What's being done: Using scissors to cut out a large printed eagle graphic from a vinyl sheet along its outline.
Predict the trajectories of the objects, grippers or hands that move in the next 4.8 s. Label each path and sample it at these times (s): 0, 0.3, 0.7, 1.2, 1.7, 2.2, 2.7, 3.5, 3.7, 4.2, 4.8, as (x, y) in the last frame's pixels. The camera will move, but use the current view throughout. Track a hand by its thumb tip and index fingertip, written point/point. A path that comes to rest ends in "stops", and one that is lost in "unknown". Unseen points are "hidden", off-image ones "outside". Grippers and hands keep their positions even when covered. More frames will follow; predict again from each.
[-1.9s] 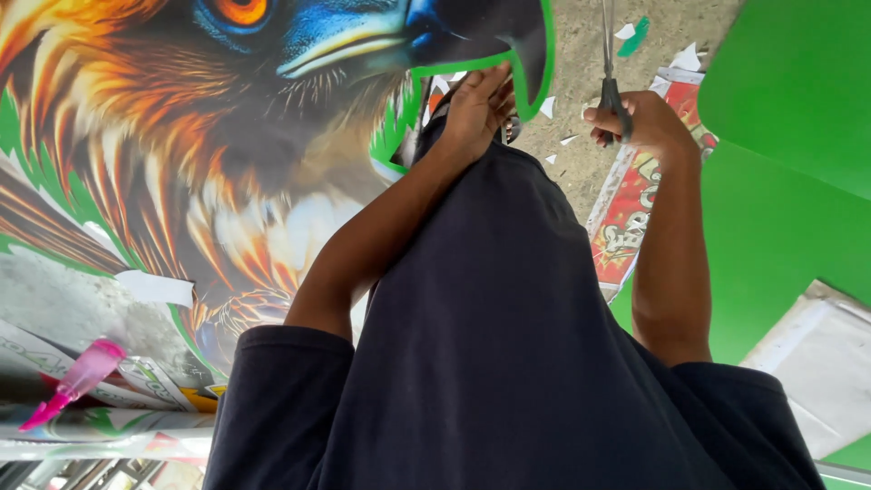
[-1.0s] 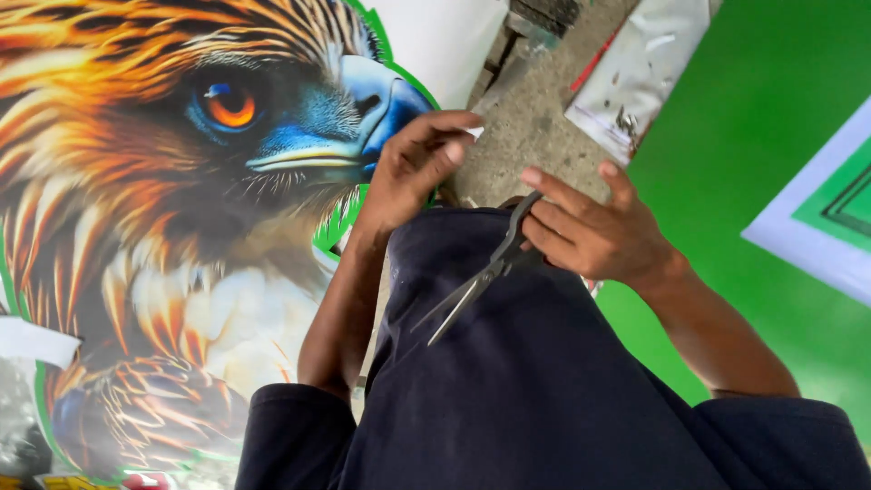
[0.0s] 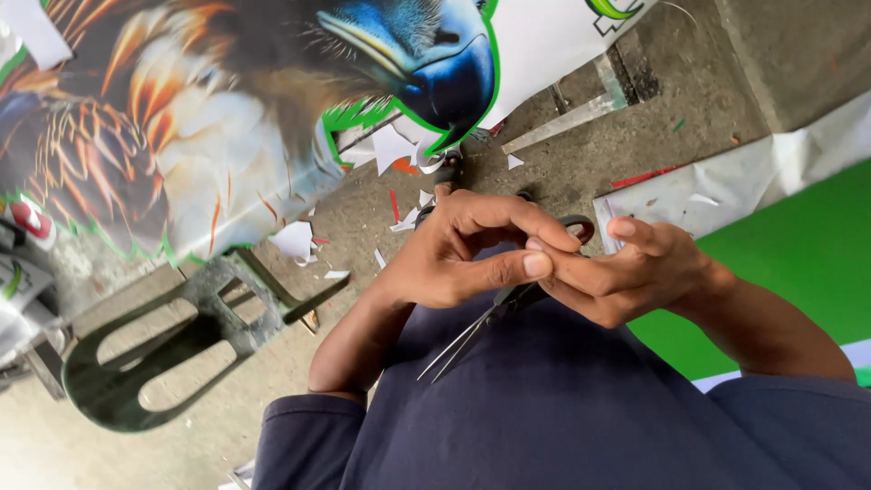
gray-handled scissors: (504, 304) (524, 322) (541, 340) (552, 330) (558, 197) (528, 183) (506, 187) (492, 136) stops
vinyl sheet with printed eagle: (238, 57) (238, 57) (238, 57) (238, 57) (238, 57) (256, 63) (271, 37) (266, 68) (265, 74) stops
left hand: (544, 263)/(571, 242) (535, 284)/(583, 275) (543, 301)/(568, 294) (570, 279)/(598, 270) (439, 179)/(430, 168) (462, 134)/(451, 137) (436, 123)/(432, 139) (447, 151)/(445, 156) (452, 145)/(433, 157) (453, 137)/(424, 154) (453, 139)/(426, 155)
right hand: (547, 268)/(535, 255) (557, 275)/(547, 270) (566, 287)/(554, 283) (583, 278)/(569, 274) (553, 216)/(570, 184) (501, 210)/(510, 207) (489, 198)/(501, 222) (469, 134)/(476, 173) (473, 138)/(479, 168) (474, 135)/(479, 171) (474, 137)/(484, 178)

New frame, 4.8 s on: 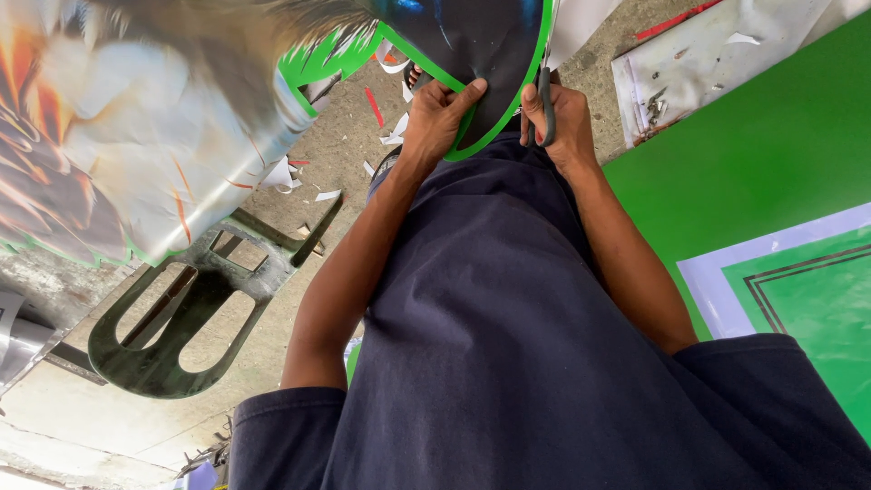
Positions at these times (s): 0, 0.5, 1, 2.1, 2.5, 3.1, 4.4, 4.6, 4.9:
gray-handled scissors: (544, 78) (545, 77) (548, 76) (556, 69) (557, 49) stops
vinyl sheet with printed eagle: (204, 57) (203, 61) (203, 69) (195, 95) (191, 104) (192, 106) stops
right hand: (519, 84)/(532, 135) (519, 85)/(535, 132) (521, 88)/(537, 130) (539, 84)/(541, 121) (542, 62)/(538, 98) (538, 62)/(536, 102) (535, 64)/(543, 101) stops

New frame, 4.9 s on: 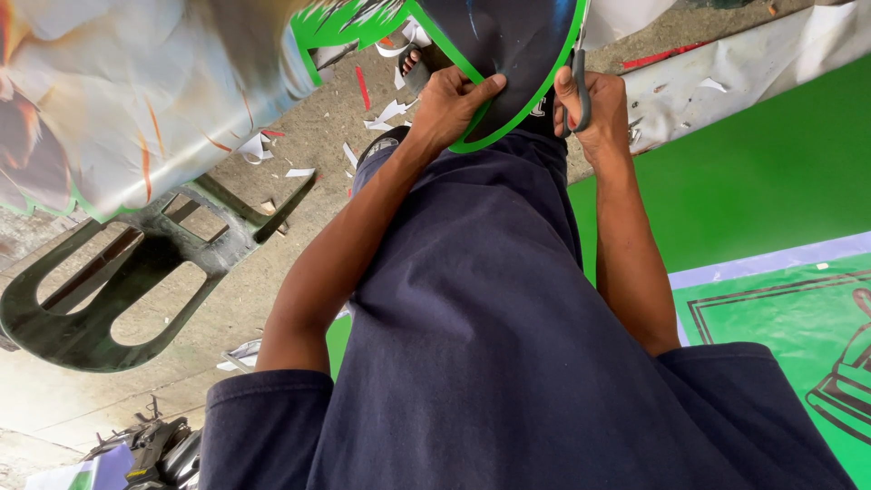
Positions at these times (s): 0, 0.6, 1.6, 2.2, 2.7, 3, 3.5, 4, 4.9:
gray-handled scissors: (578, 57) (582, 56) (584, 40) (583, 42) (581, 43) (581, 42) (584, 29) stops
left hand: (504, 78)/(469, 99) (504, 77)/(465, 99) (499, 86)/(460, 104) (498, 87)/(466, 108) (496, 88)/(461, 108) (496, 90)/(456, 108) (492, 99)/(449, 113) stops
right hand: (555, 67)/(559, 114) (556, 69)/(565, 112) (563, 48)/(561, 85) (561, 51)/(568, 96) (557, 56)/(571, 100) (556, 58)/(568, 95) (560, 39)/(568, 75) (558, 31)/(575, 79) (556, 38)/(585, 81)

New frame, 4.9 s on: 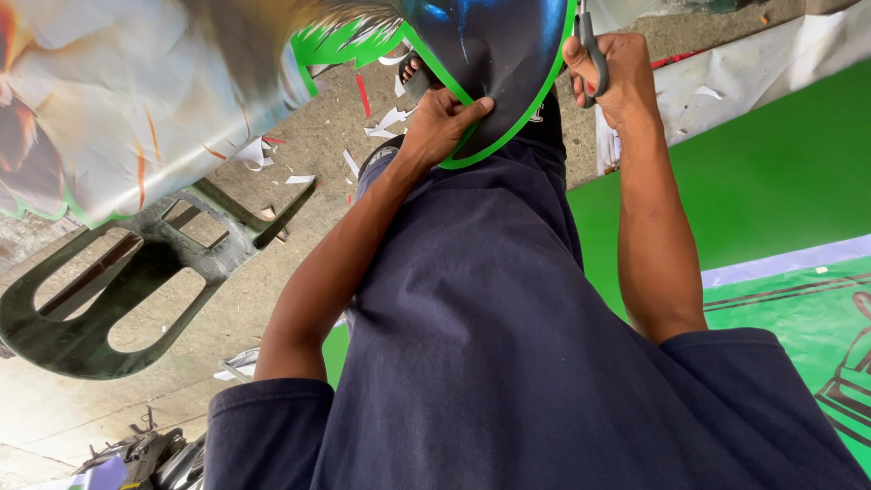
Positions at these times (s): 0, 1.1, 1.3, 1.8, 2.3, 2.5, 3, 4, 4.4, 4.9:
gray-handled scissors: (585, 24) (595, 17) (595, 15) (592, 16) (592, 32) (600, 47) outside outside outside outside
vinyl sheet with printed eagle: (204, 48) (201, 67) (202, 70) (202, 72) outside outside outside outside outside outside
left hand: (493, 102)/(449, 120) (491, 105)/(448, 124) (490, 104)/(447, 124) (490, 104)/(446, 124) (460, 85)/(433, 55) (455, 103)/(464, 32) outside outside outside outside
right hand: (556, 40)/(584, 82) (565, 11)/(598, 55) (569, 12)/(591, 52) (564, 15)/(586, 52) (572, 41)/(571, 77) (591, 31)/(541, 60) outside/(540, 27) (556, 20)/(553, 28) (581, 22)/(583, 32) (577, 17)/(586, 35)

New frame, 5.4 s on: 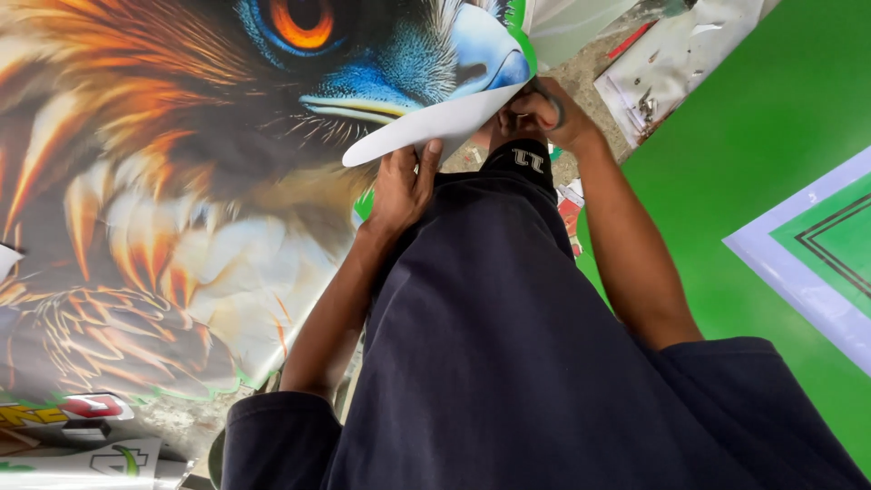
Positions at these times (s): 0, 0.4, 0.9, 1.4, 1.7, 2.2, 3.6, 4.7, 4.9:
gray-handled scissors: (539, 90) (529, 101) (535, 92) (518, 97) (513, 92) (511, 88) (511, 93) stops
right hand: (513, 106)/(504, 117) (496, 105)/(495, 117) (504, 105)/(506, 119) (488, 85)/(485, 107) (483, 84)/(485, 111) (487, 80)/(474, 109) (487, 80)/(487, 117) (491, 93)/(494, 116) (491, 90)/(494, 117)

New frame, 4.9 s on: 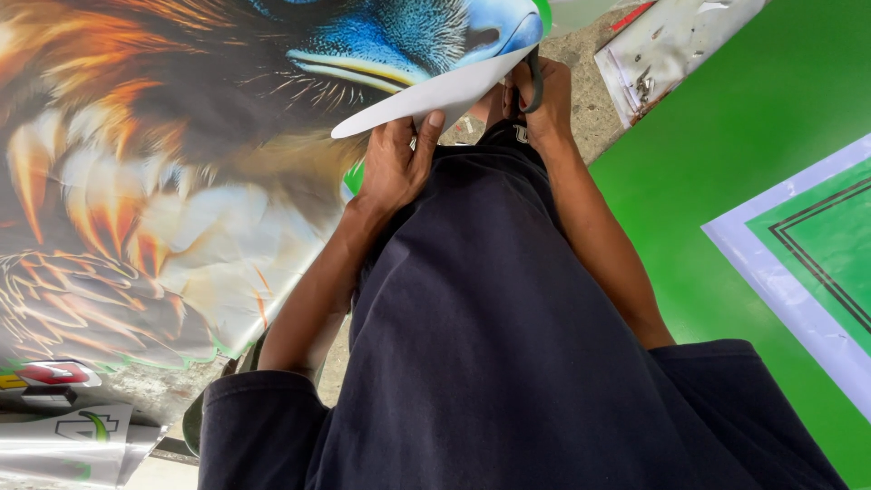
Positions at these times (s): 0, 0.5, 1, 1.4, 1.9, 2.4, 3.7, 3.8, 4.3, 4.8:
gray-handled scissors: (533, 65) (536, 64) (538, 61) (538, 61) (538, 62) (551, 53) (557, 49) (556, 49) (560, 28) (562, 27)
right hand: (504, 61)/(505, 91) (509, 66)/(510, 94) (515, 71)/(521, 101) (514, 71)/(525, 103) (515, 72)/(525, 102) (520, 42)/(521, 85) (527, 55)/(536, 80) (529, 56)/(537, 82) (538, 34)/(534, 60) (535, 33)/(541, 60)

